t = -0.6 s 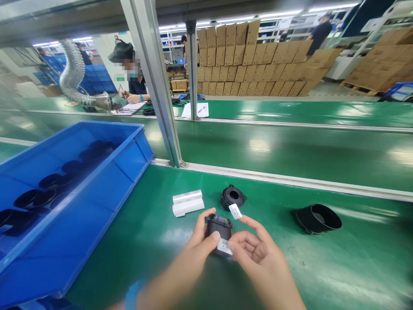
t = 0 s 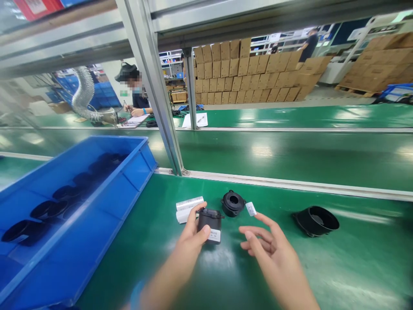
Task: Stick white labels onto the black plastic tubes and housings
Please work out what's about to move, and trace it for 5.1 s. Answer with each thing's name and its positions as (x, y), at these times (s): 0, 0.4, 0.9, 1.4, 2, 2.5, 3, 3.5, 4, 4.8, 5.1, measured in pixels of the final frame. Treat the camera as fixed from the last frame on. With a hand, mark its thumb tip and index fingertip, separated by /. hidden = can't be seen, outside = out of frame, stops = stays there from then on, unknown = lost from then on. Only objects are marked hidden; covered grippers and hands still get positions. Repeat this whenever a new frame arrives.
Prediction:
black plastic housing: (210, 226) (218, 235) (217, 236) (217, 236) (210, 228) (216, 232) (212, 222) (201, 212) stops
black plastic housing: (233, 203) (233, 203) (233, 203) (233, 203) (233, 204) (256, 210) (254, 223) (247, 241) (236, 248) (221, 232) (223, 239)
small white label: (214, 235) (218, 242) (214, 245) (214, 242) (213, 237) hidden hidden hidden hidden hidden hidden
small white label: (250, 208) (233, 206) (234, 210) (237, 208) (237, 183) (243, 189) (250, 195) (241, 209) (237, 208) (245, 237) (239, 242)
left hand: (212, 224)/(205, 205) (216, 228)/(216, 212) (238, 264)/(218, 217) (221, 237)/(220, 216) (216, 221)/(209, 210) (220, 240)/(216, 216) (218, 234)/(219, 222) (226, 236)/(237, 241) (234, 250)/(234, 233) (217, 225)/(214, 208) (218, 228)/(217, 213)
right hand: (248, 229)/(254, 217) (229, 249)/(236, 212) (233, 253)/(235, 216) (230, 249)/(237, 214) (232, 212)/(242, 188) (268, 204)/(259, 203) (269, 216)/(251, 204) (250, 224)/(243, 214) (237, 238)/(241, 215) (249, 236)/(249, 246) (243, 239)/(246, 255)

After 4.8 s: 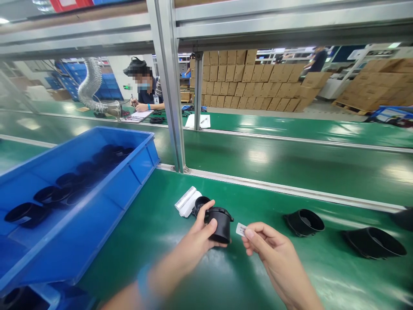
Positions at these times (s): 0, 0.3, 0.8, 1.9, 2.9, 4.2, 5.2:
small white label: (241, 230) (236, 234) (234, 239) (227, 242) (227, 244) (210, 238) (211, 236)
left hand: (217, 217)/(214, 204) (218, 221)/(216, 209) (220, 228)/(218, 209) (220, 228)/(217, 210) (223, 233)/(218, 213) (234, 255)/(216, 213) (229, 240)/(212, 206)
right hand: (246, 229)/(244, 238) (240, 231)/(241, 246) (238, 233)/(240, 248) (231, 237)/(233, 252) (229, 240)/(232, 255) (223, 248)/(221, 219) (215, 250)/(223, 217)

